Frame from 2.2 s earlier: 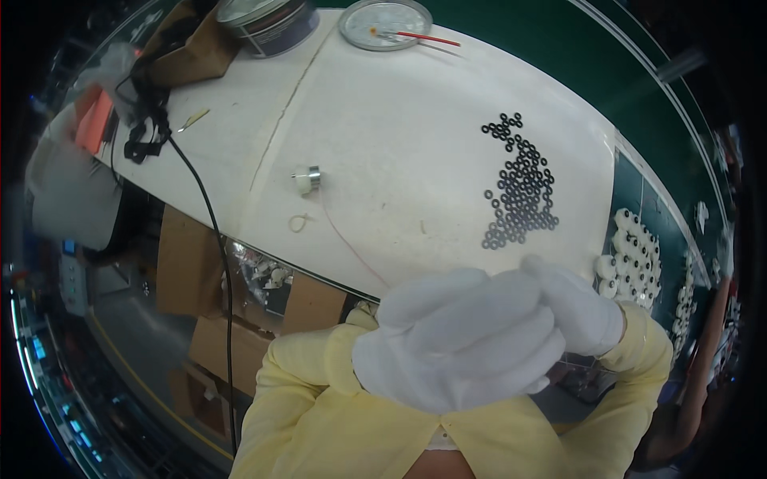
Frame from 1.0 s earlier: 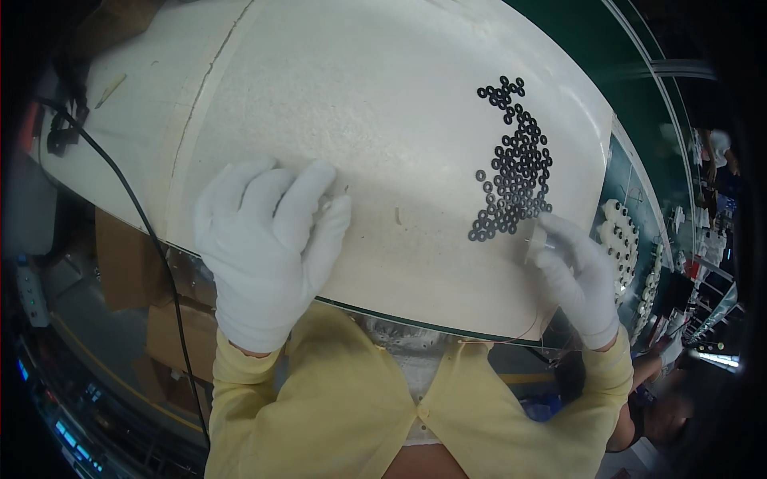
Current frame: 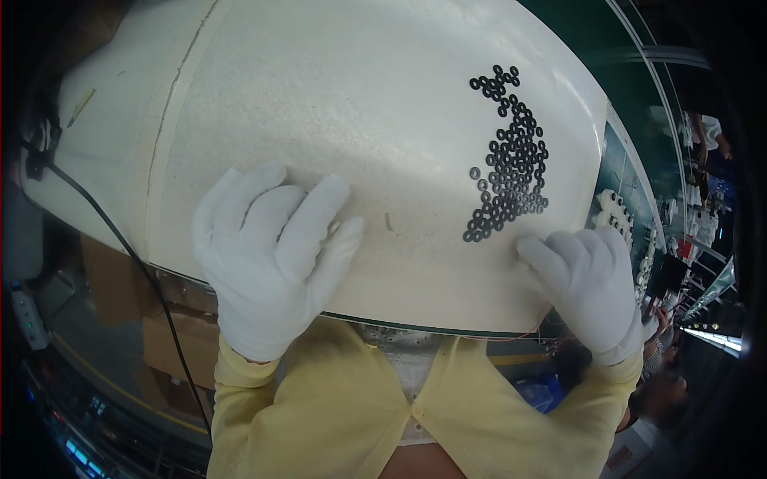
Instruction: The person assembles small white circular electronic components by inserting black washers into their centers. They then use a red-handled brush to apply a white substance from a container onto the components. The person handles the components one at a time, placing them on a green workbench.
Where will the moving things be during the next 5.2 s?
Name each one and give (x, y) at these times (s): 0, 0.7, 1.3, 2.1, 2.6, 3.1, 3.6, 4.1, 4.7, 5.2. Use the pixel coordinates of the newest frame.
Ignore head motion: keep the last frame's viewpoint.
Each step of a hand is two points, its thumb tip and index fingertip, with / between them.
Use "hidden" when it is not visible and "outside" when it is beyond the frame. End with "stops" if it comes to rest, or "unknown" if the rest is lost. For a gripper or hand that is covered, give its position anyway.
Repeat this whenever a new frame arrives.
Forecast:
white round motor with wires: (525, 245) (529, 262) (531, 248) hidden hidden hidden hidden hidden hidden hidden
white round motor with wires: (332, 229) (314, 229) (297, 229) (473, 303) (556, 335) (582, 309) (583, 306) (602, 294) (539, 360) (550, 237)
bundle of white motors with pink wires: hidden hidden hidden hidden hidden (195, 250) (215, 239) (142, 367) (137, 52) (194, 80)
left hand: (332, 223)/(338, 184) (330, 219)/(340, 188) (329, 211)/(336, 184) (477, 323)/(503, 224) (210, 195)/(191, 176) (240, 330)/(236, 329) (212, 225)/(201, 225) (105, 387)/(95, 364) unknown
right hand: (555, 268)/(535, 244) (532, 302)/(529, 275) (531, 264)/(546, 245) (478, 304)/(487, 294) (516, 405)/(534, 310) (563, 383)/(574, 274) (564, 371)/(580, 260) (584, 386)/(599, 251) (540, 404)/(519, 352) (551, 255)/(563, 216)

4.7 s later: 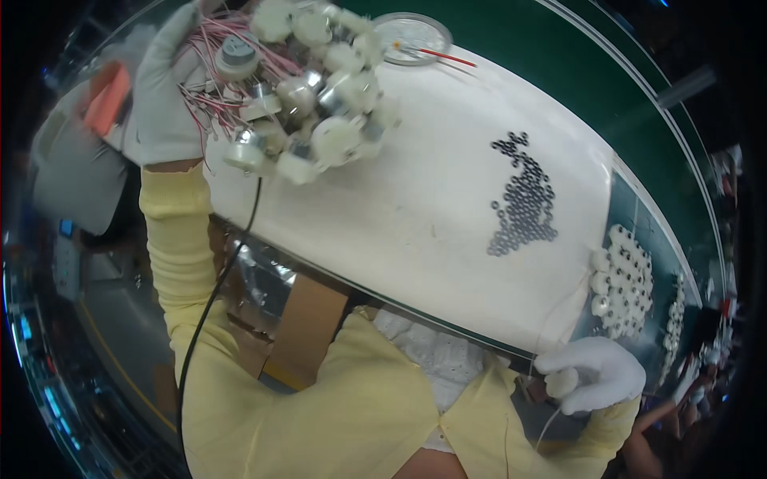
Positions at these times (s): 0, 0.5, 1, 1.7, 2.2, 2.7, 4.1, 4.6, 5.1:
white round motor with wires: (561, 382) (570, 280) (585, 268) (573, 253) (563, 248) (570, 285) (587, 255) stops
bundle of white motors with pink wires: (294, 90) (308, 113) stops
white round motor with wires: hidden hidden hidden hidden (291, 295) (525, 298) (590, 231) (594, 238) (625, 257)
left hand: (168, 35)/(191, 14) (210, 78)/(216, 56) (218, 233)/(214, 229) (247, 257)/(240, 252) (279, 296)/(284, 284) (513, 343)/(544, 291) (583, 230)/(587, 212) (592, 236)/(592, 234) (626, 272)/(649, 238)
right hand: (559, 414)/(537, 358) (565, 280)/(570, 243) (578, 263)/(576, 226) (579, 252)/(565, 230) (579, 249)/(568, 238) (584, 310)/(597, 275) (546, 367)/(568, 336) (548, 367)/(563, 337) (652, 354)/(662, 325)

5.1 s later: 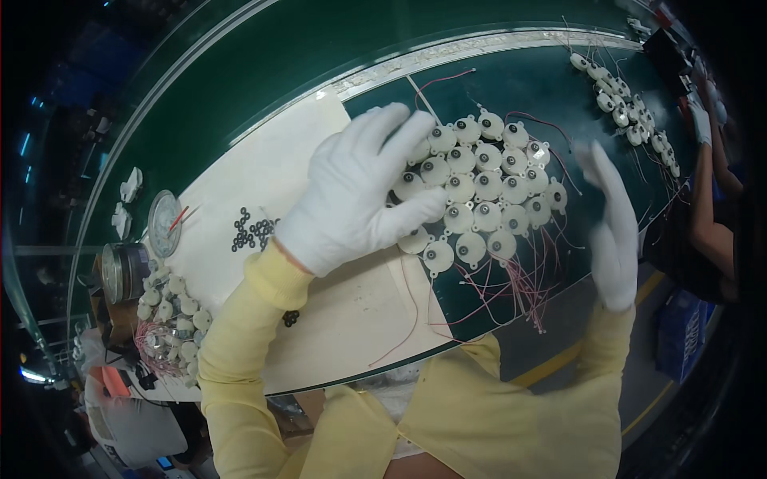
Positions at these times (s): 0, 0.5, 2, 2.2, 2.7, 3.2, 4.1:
cluster of white motors with black washers: (482, 189) (485, 186) (435, 169) (434, 168) (266, 352) hidden hidden
left hand: (432, 193)/(423, 120) (476, 214)/(472, 136) (537, 224)/(515, 162) (524, 230)/(505, 167) (224, 339)/(168, 307) (219, 363)/(187, 366) (220, 365)/(189, 360)
right hand: (595, 229)/(585, 166) (510, 194)/(518, 118) (502, 152)/(487, 87) (497, 185)/(492, 107) (204, 179)/(203, 101) (176, 211)/(167, 197) (195, 222)/(181, 207)

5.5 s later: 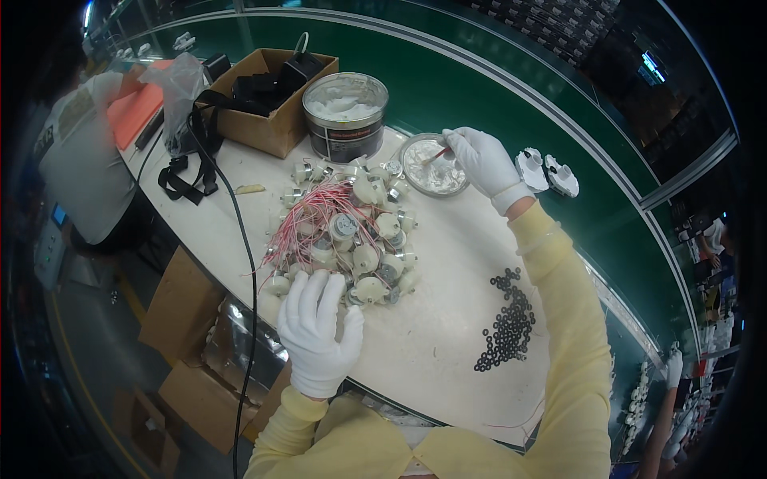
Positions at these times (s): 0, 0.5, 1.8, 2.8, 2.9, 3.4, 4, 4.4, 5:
red-handled brush: (436, 156) (438, 145) (454, 158) (622, 353) (617, 354) (610, 351) stops
right hand: (447, 132)/(446, 146) (447, 122)/(445, 133) (460, 134)/(459, 146) (649, 354)/(639, 352) (642, 356)/(633, 354) (634, 356)/(626, 352) (631, 359)/(623, 354) stops

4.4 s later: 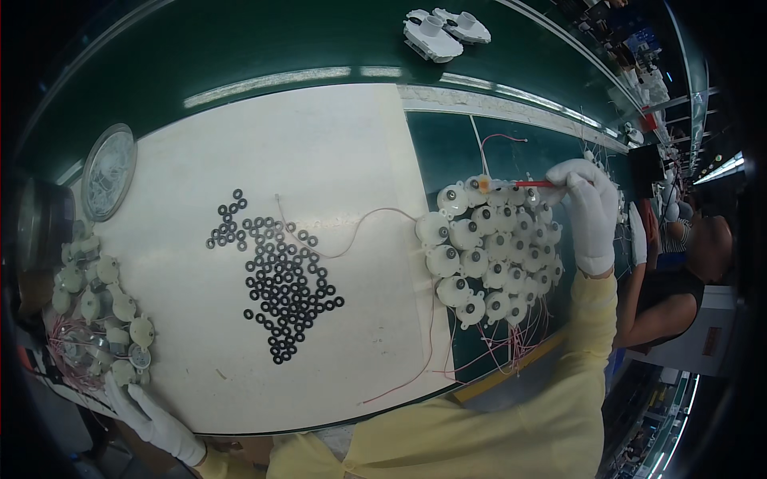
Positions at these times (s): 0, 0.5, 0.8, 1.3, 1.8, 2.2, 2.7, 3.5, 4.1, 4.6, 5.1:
red-handled brush: (523, 183) (517, 186) (520, 184) (492, 188) (500, 192) (490, 223) (486, 225) (516, 221) (509, 222) (528, 226) (526, 203)
right hand: (570, 176)/(552, 173) (566, 182)/(548, 180) (570, 181)/(552, 177) (543, 177)/(524, 176) (552, 185)/(532, 184) (547, 211)/(525, 212) (536, 211)/(517, 211) (567, 213)/(547, 209) (554, 216)/(537, 211) (577, 221)/(557, 215) (576, 185)/(544, 191)

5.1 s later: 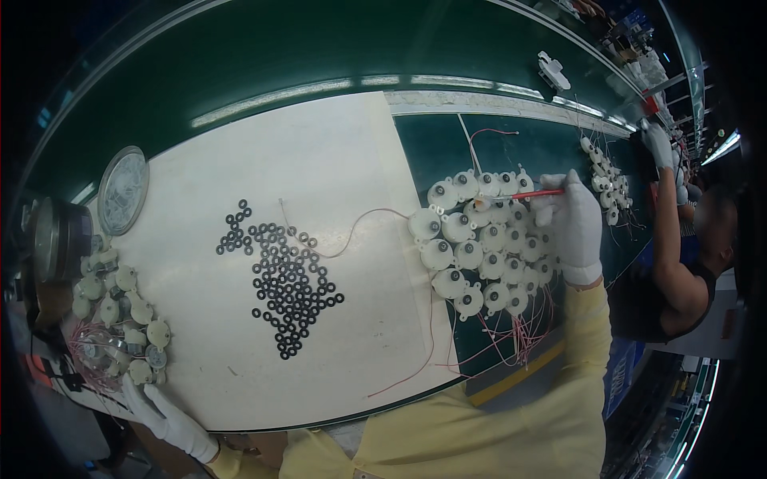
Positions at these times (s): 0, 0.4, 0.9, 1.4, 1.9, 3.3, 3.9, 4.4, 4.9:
red-handled brush: (523, 195) (522, 200) (517, 209) (520, 211) (518, 210) (525, 185) (525, 191) (524, 188) (540, 185)
right hand: (570, 172)/(540, 182) (571, 187)/(544, 185) (568, 213)/(543, 207) (572, 217)/(551, 210) (571, 217)/(549, 210) (570, 193)/(550, 185) (570, 199)/(550, 191) (568, 194)/(548, 187) (583, 194)/(562, 185)

